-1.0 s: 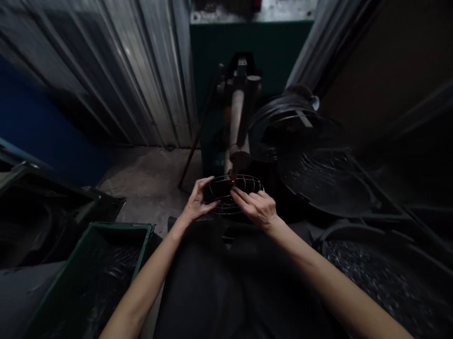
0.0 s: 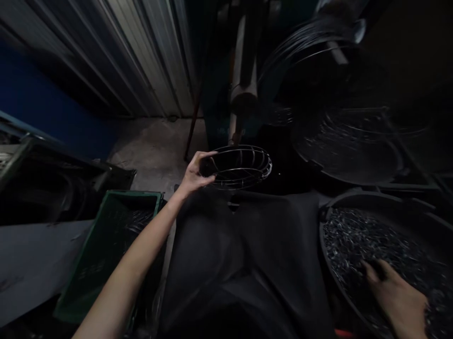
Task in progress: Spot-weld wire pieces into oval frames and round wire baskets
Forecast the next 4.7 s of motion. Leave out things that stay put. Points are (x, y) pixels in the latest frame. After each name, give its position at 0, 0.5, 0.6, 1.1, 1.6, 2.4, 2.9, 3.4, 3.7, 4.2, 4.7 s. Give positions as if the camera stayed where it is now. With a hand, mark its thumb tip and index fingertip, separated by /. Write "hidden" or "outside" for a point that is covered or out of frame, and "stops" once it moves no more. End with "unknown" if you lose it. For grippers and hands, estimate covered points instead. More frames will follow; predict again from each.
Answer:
oval wire basket frame: (236, 168) (245, 180) (243, 181) (238, 175) (236, 165) (236, 158) (234, 165) (239, 176) (236, 174) (247, 176) (239, 173)
left hand: (218, 175)/(216, 155) (227, 183)/(234, 163) (228, 184)/(236, 165) (223, 182)/(229, 161) (221, 173)/(226, 153) (218, 165)/(222, 144) (215, 173)/(204, 151) (221, 179)/(224, 160) (218, 178)/(221, 161) (228, 178)/(234, 159) (222, 177)/(227, 156)
right hand: (365, 258)/(361, 259) (273, 202)/(270, 197) (258, 187)/(252, 183) (248, 177)/(234, 175) (247, 168)/(236, 168) (242, 158)/(231, 159) (347, 263)/(344, 257) (359, 245)/(358, 243) (303, 209)/(299, 203) (269, 187)/(263, 182) (244, 174)/(234, 169)

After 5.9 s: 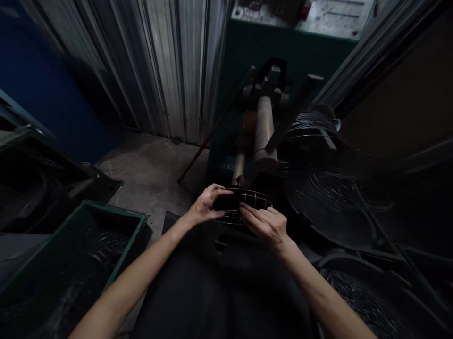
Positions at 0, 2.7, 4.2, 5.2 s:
oval wire basket frame: (241, 206) (244, 222) (245, 217) (242, 201)
left hand: (224, 211)/(232, 193) (228, 230)/(231, 207) (223, 218)/(235, 196) (220, 203)/(230, 185)
right hand: (245, 213)/(240, 211) (302, 303)/(292, 293) (254, 219)/(244, 210) (246, 207)/(234, 197)

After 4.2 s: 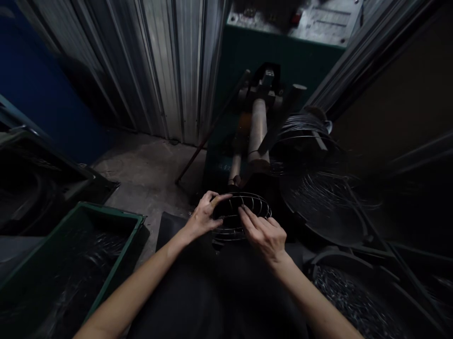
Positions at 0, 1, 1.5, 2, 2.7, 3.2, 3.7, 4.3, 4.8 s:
oval wire basket frame: (241, 216) (238, 200) (233, 209) (237, 219) (246, 222) (238, 213) (241, 212) (241, 206) (238, 199)
left hand: (220, 217)/(231, 195) (216, 202)/(226, 184) (212, 211)/(210, 189) (219, 218)/(218, 200) (228, 223)/(238, 205) (223, 216)/(230, 198) (224, 214)/(230, 196) (225, 208)/(229, 190) (225, 201)/(229, 184)
right hand: (249, 217)/(239, 208) (242, 205)/(230, 196) (318, 313)/(329, 327) (350, 332)/(347, 333) (246, 225)/(243, 213) (242, 218)/(239, 212) (249, 217)/(239, 210) (245, 210)/(236, 207) (243, 203)/(236, 201)

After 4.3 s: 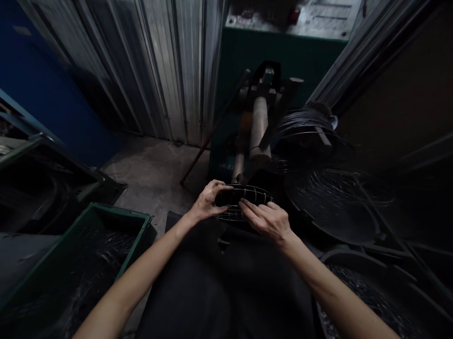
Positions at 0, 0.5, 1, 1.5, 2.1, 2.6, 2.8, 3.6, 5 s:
oval wire basket frame: (243, 203) (240, 197) (244, 196) (242, 220) (253, 224) (243, 208) (242, 204) (243, 201) (240, 231)
left hand: (228, 205)/(232, 188) (228, 199)/(232, 183) (223, 200)/(223, 177) (222, 218)/(222, 200) (235, 224)/(244, 206) (229, 211)/(235, 192) (229, 207)/(234, 189) (230, 205)/(235, 187) (219, 229)/(210, 205)
right hand: (248, 207)/(239, 204) (246, 200)/(239, 199) (316, 258)/(313, 249) (344, 335)/outside (257, 232)/(251, 220) (250, 212)/(236, 207) (249, 208)/(238, 205) (249, 207)/(237, 200) (331, 328)/(329, 338)

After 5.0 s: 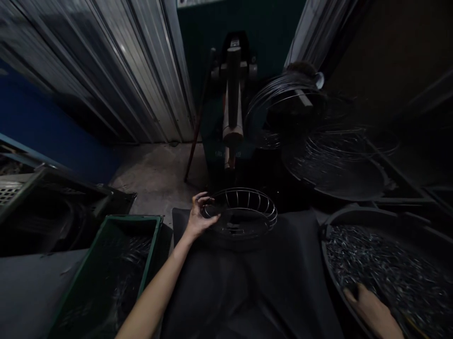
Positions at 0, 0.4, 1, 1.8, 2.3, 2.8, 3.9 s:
oval wire basket frame: (239, 212) (234, 209) (241, 211) (236, 184) (234, 179) (231, 181) (234, 202)
left hand: (219, 214)/(206, 194) (217, 212)/(208, 194) (229, 214)/(230, 197) (225, 188)/(224, 172) (223, 185)/(223, 170) (214, 189)/(209, 168) (216, 207)/(208, 181)
right hand: (346, 284)/(346, 293) (369, 277)/(369, 266) (247, 213)/(235, 206) (241, 187)/(227, 182) (238, 185)/(229, 182) (275, 199)/(269, 189) (343, 301)/(334, 291)

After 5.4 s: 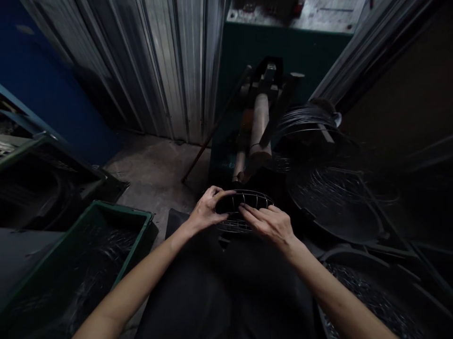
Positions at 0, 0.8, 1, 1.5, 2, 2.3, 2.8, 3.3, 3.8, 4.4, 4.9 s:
oval wire basket frame: (243, 210) (244, 194) (246, 198) (240, 204) (234, 238) (245, 233) (245, 226) (245, 219) (244, 218) (244, 217) (247, 209)
left hand: (226, 213)/(235, 192) (227, 199)/(234, 180) (224, 202)/(231, 182) (220, 209)/(215, 184) (218, 232)/(222, 215) (229, 231)/(236, 214) (229, 227)/(238, 209) (228, 220)/(234, 203) (229, 220)/(233, 201) (227, 217)/(232, 197) (229, 211)/(233, 193)
right hand: (251, 212)/(238, 208) (251, 200)/(240, 195) (247, 200)/(235, 195) (334, 330)/(333, 329) outside (299, 270)/(293, 265) (251, 229)/(240, 222) (249, 222)/(243, 219) (253, 220)/(243, 211) (250, 218)/(239, 209) (251, 211)/(243, 205)

